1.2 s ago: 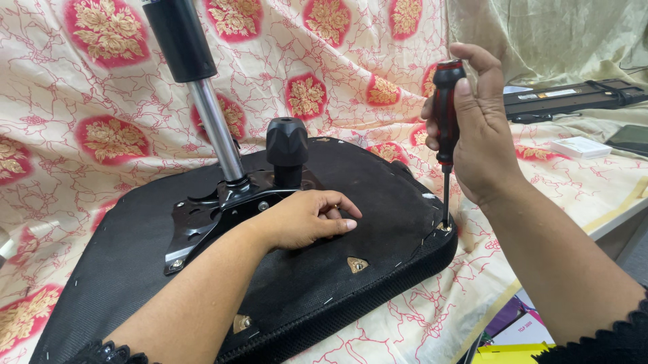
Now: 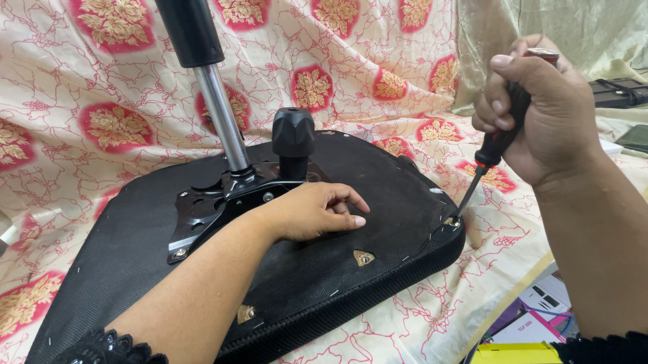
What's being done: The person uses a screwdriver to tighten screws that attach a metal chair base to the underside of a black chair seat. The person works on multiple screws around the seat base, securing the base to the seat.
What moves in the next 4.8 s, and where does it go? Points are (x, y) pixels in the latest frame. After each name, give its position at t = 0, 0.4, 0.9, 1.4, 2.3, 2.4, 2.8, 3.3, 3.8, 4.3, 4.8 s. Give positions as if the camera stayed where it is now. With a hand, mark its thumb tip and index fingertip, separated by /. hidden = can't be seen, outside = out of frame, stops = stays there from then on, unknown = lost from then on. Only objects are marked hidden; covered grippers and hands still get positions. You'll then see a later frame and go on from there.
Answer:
black and red screwdriver: (500, 134) (499, 131) (490, 129) (491, 127) (465, 129) (459, 128) (449, 130) (464, 126) (460, 125) (470, 125) (450, 132)
right hand: (507, 64)/(520, 56) (545, 58)/(524, 68) (491, 70)/(528, 57) (520, 58)/(523, 69) (484, 75)/(444, 81) (489, 78)/(441, 78) (459, 89)/(445, 96) (500, 80)/(450, 100) (490, 95)/(445, 115) (484, 97)/(480, 108) (474, 100)/(435, 121)

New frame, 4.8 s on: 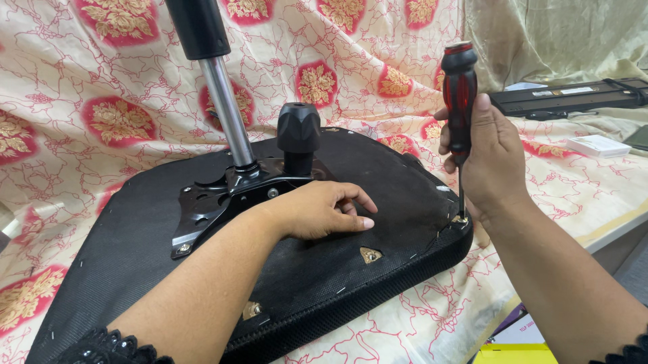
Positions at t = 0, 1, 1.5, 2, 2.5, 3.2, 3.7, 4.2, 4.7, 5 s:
black and red screwdriver: (460, 129) (493, 124) (473, 125) (485, 116) (473, 122) (468, 124) (476, 123) (472, 125) (483, 130) (481, 128)
right hand: (485, 98)/(445, 118) (524, 93)/(506, 102) (496, 98)/(463, 112) (470, 101)/(487, 106) (492, 97)/(470, 98) (491, 96)/(452, 107) (476, 95)/(474, 103) (480, 109)/(482, 100) (490, 89)/(478, 108) (477, 83)/(494, 80)

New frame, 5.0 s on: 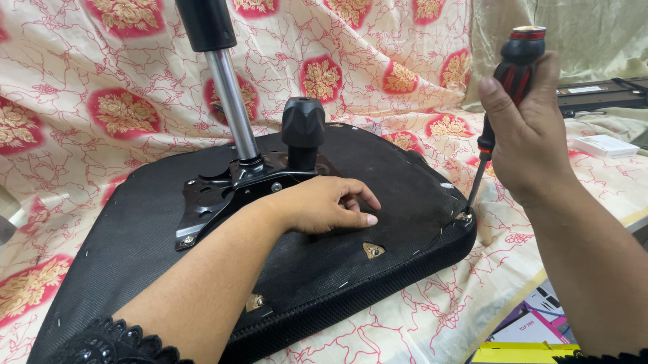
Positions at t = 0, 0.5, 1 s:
right hand: (489, 76)/(506, 73) (478, 81)/(526, 27) (534, 81)/(545, 21)

